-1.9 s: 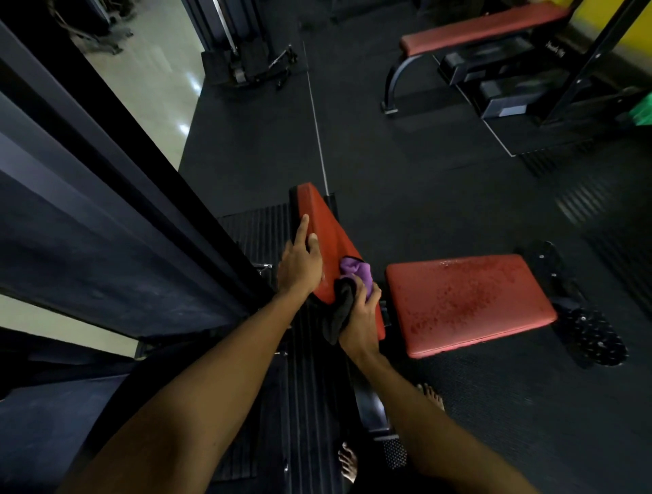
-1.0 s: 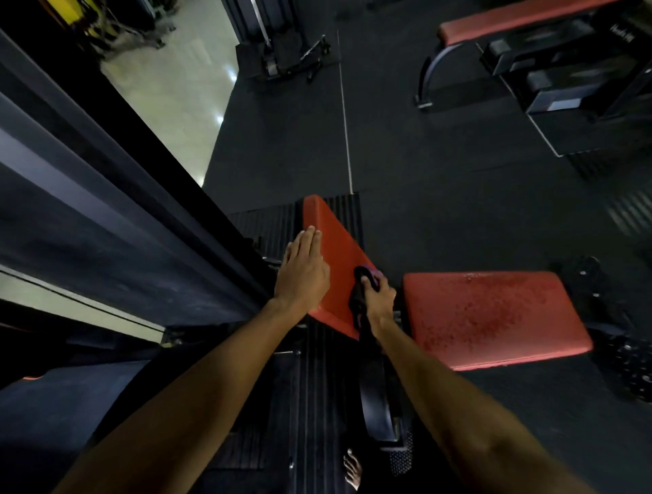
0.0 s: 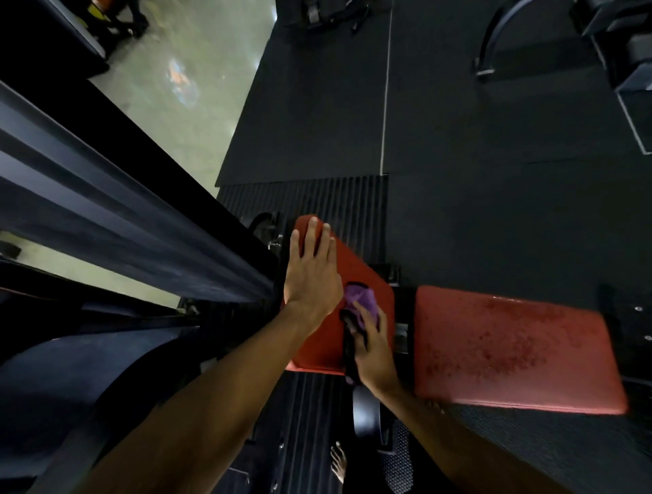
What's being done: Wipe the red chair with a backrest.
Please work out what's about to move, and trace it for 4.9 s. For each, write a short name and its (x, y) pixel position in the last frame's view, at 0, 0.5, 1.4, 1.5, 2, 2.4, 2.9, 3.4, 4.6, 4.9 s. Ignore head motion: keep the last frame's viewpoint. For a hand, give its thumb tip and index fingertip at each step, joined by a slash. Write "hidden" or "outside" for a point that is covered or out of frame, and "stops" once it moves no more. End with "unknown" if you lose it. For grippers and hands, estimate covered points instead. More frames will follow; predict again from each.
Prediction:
purple and black cloth: (358, 307) (357, 281) (354, 252) (348, 250) (364, 266) (362, 281) (358, 294) (360, 301) (378, 363) (391, 381)
left hand: (338, 268)/(330, 231) (342, 267)/(329, 228) (336, 262)/(329, 226) (337, 262)/(329, 226) (335, 264)/(329, 227) (338, 267)/(330, 229) (349, 288)/(344, 253) (348, 322)/(351, 287) (342, 324)/(350, 293) (347, 326)/(352, 293)
right hand: (360, 319)/(361, 297) (351, 299)/(353, 278) (347, 234)/(343, 243) (345, 227)/(337, 234) (366, 248)/(365, 257) (362, 284)/(370, 275) (346, 306)/(357, 289) (350, 314)/(364, 300) (363, 358)/(386, 366) (376, 366)/(394, 380)

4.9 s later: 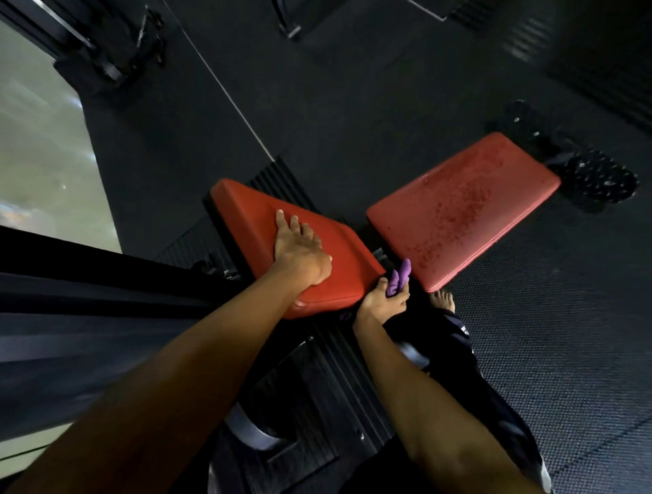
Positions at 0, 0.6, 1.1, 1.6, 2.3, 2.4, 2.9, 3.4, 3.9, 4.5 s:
purple and black cloth: (397, 281) (379, 258) (350, 247) (319, 214) (339, 230) (348, 227) (328, 222) (322, 219) (347, 226) (357, 234)
left hand: (326, 251)/(310, 226) (325, 248)/(310, 223) (311, 219)/(293, 197) (317, 220)/(296, 198) (322, 217)/(300, 198) (321, 217)/(301, 198) (328, 220)/(305, 204) (332, 221)/(309, 206) (335, 222)/(312, 207) (335, 224)/(314, 207)
right hand: (377, 279)/(399, 280) (374, 263)/(381, 257) (355, 264)/(350, 244) (319, 224)/(313, 212) (342, 233)/(338, 229) (347, 232)/(345, 230) (322, 212)/(322, 222) (322, 212)/(321, 218) (347, 232)/(349, 228) (355, 243)/(357, 237)

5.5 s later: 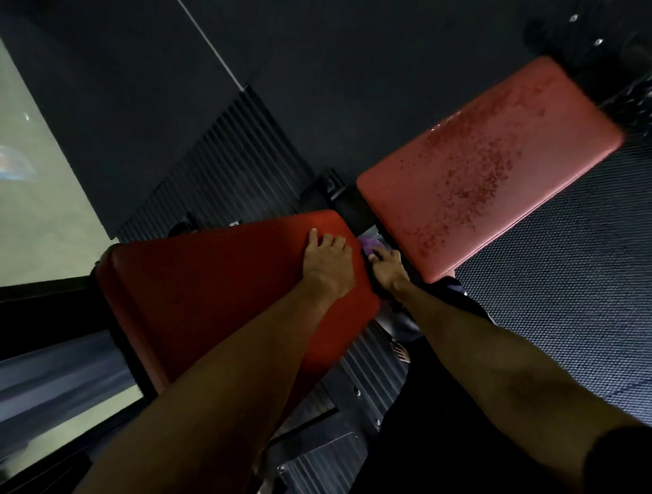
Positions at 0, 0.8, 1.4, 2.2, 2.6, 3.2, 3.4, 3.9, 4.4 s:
purple and black cloth: (373, 250) (383, 271) (391, 267) (383, 238) (474, 236) (534, 168) (543, 125) (519, 121) (540, 92)
left hand: (348, 265)/(343, 244) (362, 292)/(352, 263) (364, 288)/(354, 259) (388, 261)/(379, 253) (443, 259)/(427, 251) (499, 197)/(482, 191) (506, 176)/(490, 168) (508, 152)/(489, 141) (487, 112)/(467, 101)
right hand: (369, 254)/(367, 246) (372, 282)/(376, 269) (379, 275)/(394, 262) (392, 260)/(388, 234) (478, 255)/(472, 226) (539, 184)/(530, 155) (544, 157)/(538, 120) (518, 141)/(507, 126) (534, 118)/(528, 97)

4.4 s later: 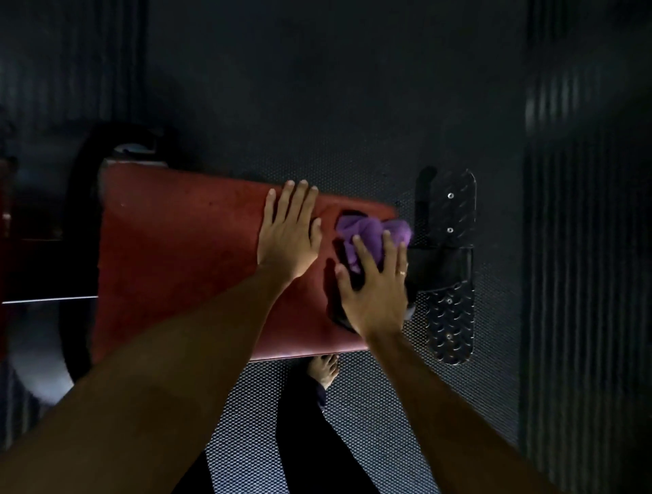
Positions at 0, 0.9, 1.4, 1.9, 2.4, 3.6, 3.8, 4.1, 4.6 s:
purple and black cloth: (365, 244) (367, 201) (351, 213) (379, 228) (360, 224) (368, 310) (333, 336) (367, 320) (333, 300)
left hand: (313, 220)/(307, 190) (313, 222)/(307, 189) (313, 219)/(307, 188) (313, 222)/(308, 188) (311, 220)/(306, 189) (288, 299)/(288, 267) (283, 301)/(285, 269) (284, 301)/(286, 270) (266, 310)/(269, 279)
right hand: (341, 266)/(355, 239) (362, 204)/(371, 191) (334, 246)/(373, 189) (363, 244)/(396, 216) (337, 238)/(360, 208) (333, 324)/(360, 303) (300, 361)/(328, 332) (354, 325)/(388, 319) (312, 305)/(346, 281)

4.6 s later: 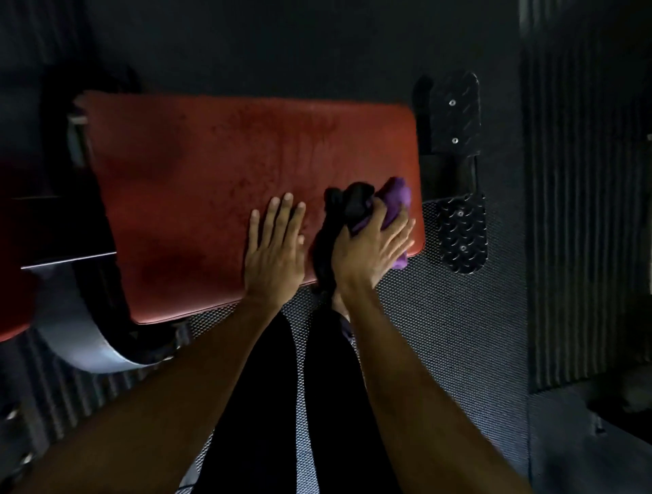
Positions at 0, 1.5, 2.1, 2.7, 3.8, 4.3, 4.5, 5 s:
purple and black cloth: (361, 216) (320, 173) (317, 149) (285, 137) (283, 152) (245, 127) (224, 131) (222, 127)
left hand: (296, 235)/(293, 203) (251, 151)/(237, 115) (250, 154)/(235, 117) (251, 153)/(232, 114) (191, 163)/(157, 148) (193, 168)/(157, 150) (188, 167)/(151, 151) (182, 170)/(143, 154)
right hand: (340, 224)/(371, 194) (319, 207)/(308, 162) (332, 179)/(304, 142) (259, 129)/(251, 94) (295, 171)/(258, 151) (257, 129)/(220, 98) (238, 144)/(191, 126) (233, 132)/(191, 93)

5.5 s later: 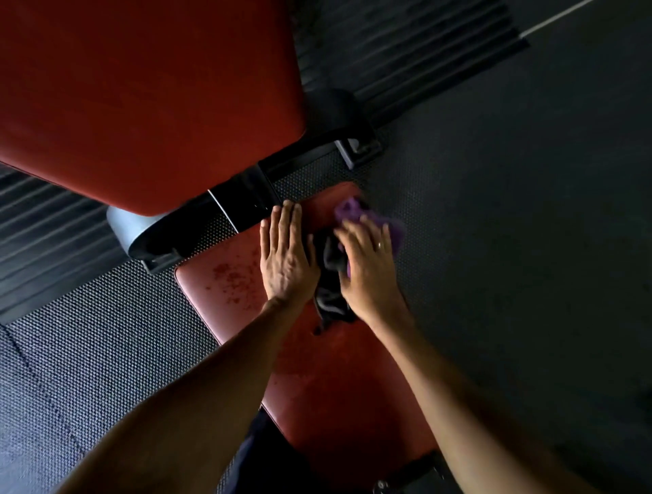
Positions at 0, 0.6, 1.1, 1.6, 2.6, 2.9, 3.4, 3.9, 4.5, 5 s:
purple and black cloth: (346, 250) (335, 234) (341, 227) (333, 213) (344, 267) (309, 264) (313, 293) (293, 276) (271, 271) (262, 280)
left hand: (305, 237)/(289, 209) (302, 241)/(288, 206) (304, 236)/(289, 206) (304, 237)/(290, 208) (284, 271)/(269, 243) (279, 295)/(263, 264) (276, 323)/(256, 296) (271, 335)/(255, 308) (269, 336)/(252, 308) (242, 322)/(217, 299)
right hand: (348, 268)/(343, 232) (341, 240)/(325, 184) (322, 219)/(347, 191) (327, 216)/(328, 195) (340, 273)/(336, 251) (304, 294)/(298, 268) (299, 316)/(301, 290) (280, 289)/(274, 268) (259, 283)/(251, 264) (256, 303)/(244, 279)

